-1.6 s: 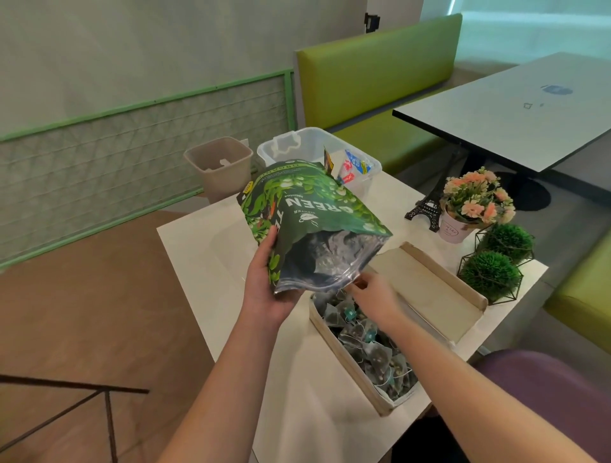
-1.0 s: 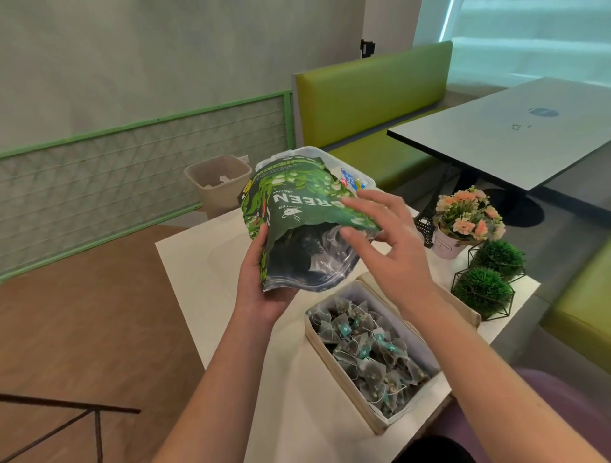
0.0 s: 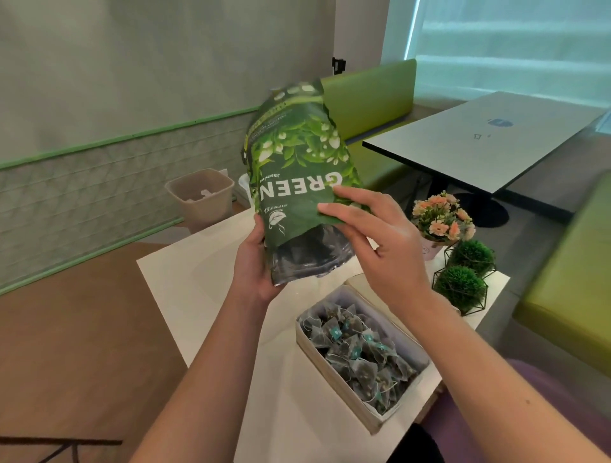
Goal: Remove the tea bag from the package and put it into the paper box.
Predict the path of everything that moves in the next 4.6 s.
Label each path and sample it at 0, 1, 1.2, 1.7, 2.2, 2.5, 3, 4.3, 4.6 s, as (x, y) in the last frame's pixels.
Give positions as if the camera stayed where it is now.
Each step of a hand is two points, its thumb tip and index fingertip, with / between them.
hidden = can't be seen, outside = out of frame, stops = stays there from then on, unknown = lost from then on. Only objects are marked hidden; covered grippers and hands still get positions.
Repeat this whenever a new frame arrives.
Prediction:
green tea pouch: (300, 183) (299, 204) (296, 209) (275, 232) (275, 218) (276, 210) (274, 191) (302, 212) (311, 222)
pyramid tea bag with teal tag: hidden (297, 238) (290, 249) (357, 276) (342, 294) (332, 296) stops
pyramid tea bag with teal tag: hidden hidden hidden hidden hidden hidden hidden (335, 281) (374, 328)
left hand: (276, 216)/(323, 222) (263, 231)/(297, 228) (256, 234)/(292, 230) (241, 249)/(272, 242) (240, 231)/(267, 228) (241, 221)/(265, 218) (244, 207)/(270, 204) (266, 214)/(293, 215) (273, 224)/(299, 226)
right hand: (341, 218)/(328, 201) (301, 247)/(311, 231) (301, 251)/(302, 244) (365, 274)/(363, 276) (352, 289)/(353, 293) (340, 265)/(338, 268) (268, 210)/(259, 200) (340, 272)/(340, 284) (379, 314)/(379, 325)

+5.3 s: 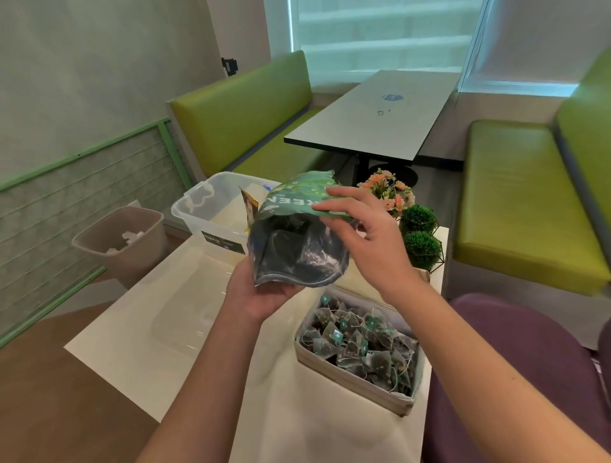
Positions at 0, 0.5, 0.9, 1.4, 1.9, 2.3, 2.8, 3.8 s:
green tea pouch: (299, 229) (286, 207) (284, 176) (288, 204) (286, 200) (286, 186) (293, 191) (323, 207)
pyramid tea bag with teal tag: hidden hidden hidden hidden (288, 243) (280, 225) (323, 261) (398, 325)
left hand: (282, 232)/(307, 234) (256, 223)/(274, 210) (265, 217)/(291, 211) (278, 237)/(301, 237) (264, 233)/(287, 235) (245, 224)/(274, 224) (249, 228)/(279, 228) (276, 237)/(300, 236)
right hand: (326, 218)/(317, 207) (324, 196)/(313, 179) (320, 208)/(311, 190) (319, 223)/(311, 206) (319, 217)/(310, 203) (309, 223)/(313, 213) (286, 240)/(301, 231) (404, 319)/(404, 325)

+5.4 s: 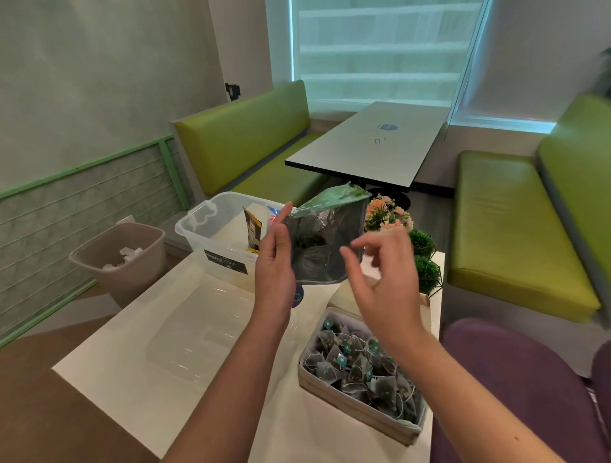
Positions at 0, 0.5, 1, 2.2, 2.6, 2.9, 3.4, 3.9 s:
green tea pouch: (323, 232) (364, 225) (349, 232) (349, 255) (343, 239) (352, 251) (346, 255) (343, 263)
pyramid tea bag with teal tag: hidden hidden hidden (366, 290) (393, 329) (358, 330) (370, 338) hidden
left hand: (282, 217)/(294, 200) (315, 232)/(329, 208) (304, 237)/(320, 216) (310, 239)/(318, 224) (304, 237)/(306, 218) (310, 247)/(313, 228) (303, 252)/(306, 232) (300, 258)/(305, 238)
right hand: (347, 249)/(354, 241) (307, 235)/(309, 216) (302, 241)/(299, 227) (363, 286)/(361, 272) (389, 322)/(388, 319) (360, 323)/(360, 321) (372, 329)/(373, 331) (365, 368)/(354, 360)

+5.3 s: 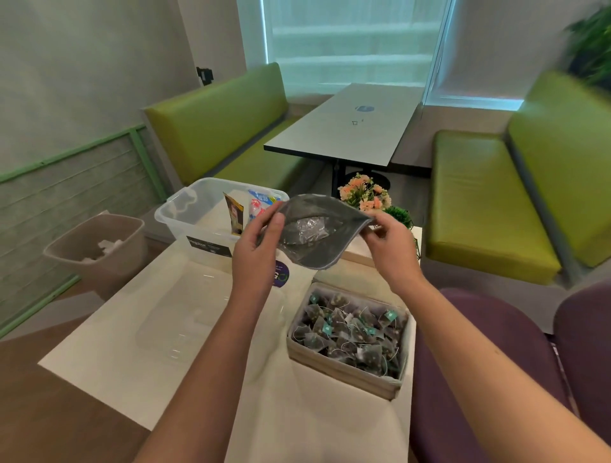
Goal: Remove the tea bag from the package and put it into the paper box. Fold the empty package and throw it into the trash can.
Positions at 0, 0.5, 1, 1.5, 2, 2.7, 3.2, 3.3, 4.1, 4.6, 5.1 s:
green tea pouch: (320, 229) (318, 231) (273, 293) (260, 308) (263, 274) (260, 266) (252, 254) (255, 257) (256, 231) (263, 227) (264, 245)
left hand: (276, 212)/(281, 197) (271, 234)/(270, 233) (222, 286)/(226, 287) (210, 292)/(215, 294) (217, 256)/(226, 263) (209, 232)/(221, 236) (201, 236)/(219, 241) (203, 235)/(219, 244) (202, 231)/(220, 235) (206, 232)/(219, 246) (211, 239)/(221, 253)
right hand: (360, 225)/(352, 218) (376, 193)/(372, 209) (354, 333)/(348, 320) (344, 335)/(348, 341) (321, 275)/(309, 282) (326, 252)/(321, 263) (312, 245)/(306, 270) (312, 241)/(310, 270) (314, 242)/(308, 271) (314, 240)/(312, 268) (295, 253)/(300, 251)

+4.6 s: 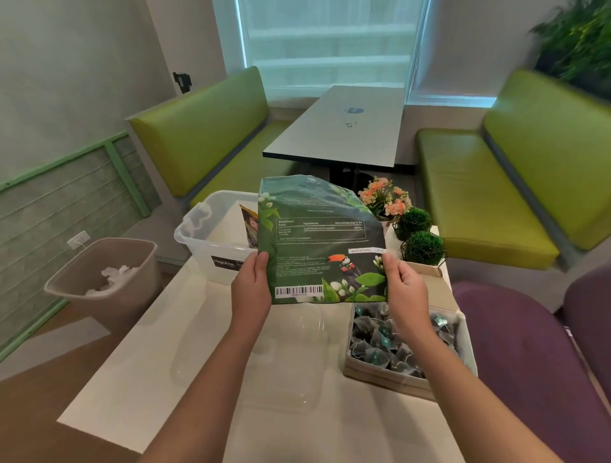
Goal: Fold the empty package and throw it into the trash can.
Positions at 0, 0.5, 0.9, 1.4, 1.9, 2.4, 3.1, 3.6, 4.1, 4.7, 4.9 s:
green tea pouch: (323, 242) (324, 260) (318, 273) (318, 263) (310, 282) (329, 264) (306, 266) (316, 254) (309, 286) (312, 266) (313, 267)
left hand: (261, 253)/(273, 266) (265, 260)/(276, 274) (268, 244)/(276, 248) (268, 254)/(275, 255) (269, 260)/(265, 236) (281, 235)/(275, 228) (268, 245)/(267, 246) (277, 252)/(273, 253) (301, 267)/(296, 268) (281, 264)/(288, 261) (277, 259)/(288, 257)
right hand: (385, 251)/(378, 281) (360, 267)/(362, 264) (354, 280)/(353, 282) (364, 258)/(360, 256) (343, 280)/(349, 249) (371, 232)/(370, 230) (338, 270)/(344, 267) (320, 269)/(327, 263) (328, 277)/(327, 273) (342, 264)/(334, 254) (347, 262)/(338, 250)

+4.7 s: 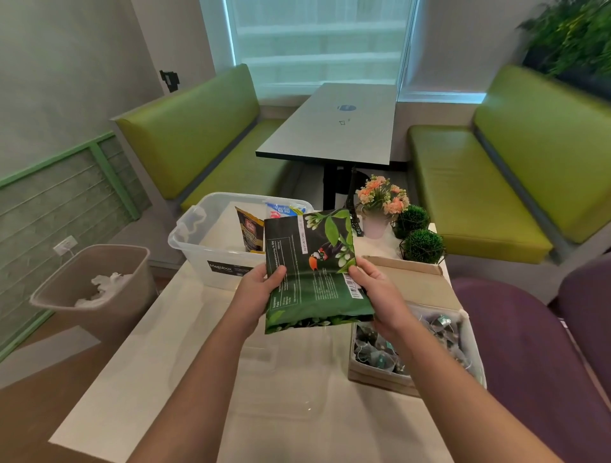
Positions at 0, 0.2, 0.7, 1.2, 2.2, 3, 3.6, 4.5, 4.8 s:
green tea pouch: (315, 271) (317, 272) (321, 299) (333, 283) (328, 286) (126, 274) (78, 267) (90, 283) (80, 275)
left hand: (283, 270)/(290, 266) (279, 265)/(289, 262) (301, 286)/(295, 269) (312, 280)/(292, 257) (304, 267)/(305, 283) (117, 256)/(115, 262) (44, 296)/(31, 285) (45, 292)/(28, 288) (61, 279)/(58, 273)
right hand: (347, 269)/(338, 258) (352, 266)/(343, 255) (356, 262)/(339, 258) (355, 284)/(353, 279) (345, 262)/(342, 279) (151, 270)/(151, 261) (99, 271)/(103, 263) (92, 287)/(98, 282) (96, 278)/(95, 278)

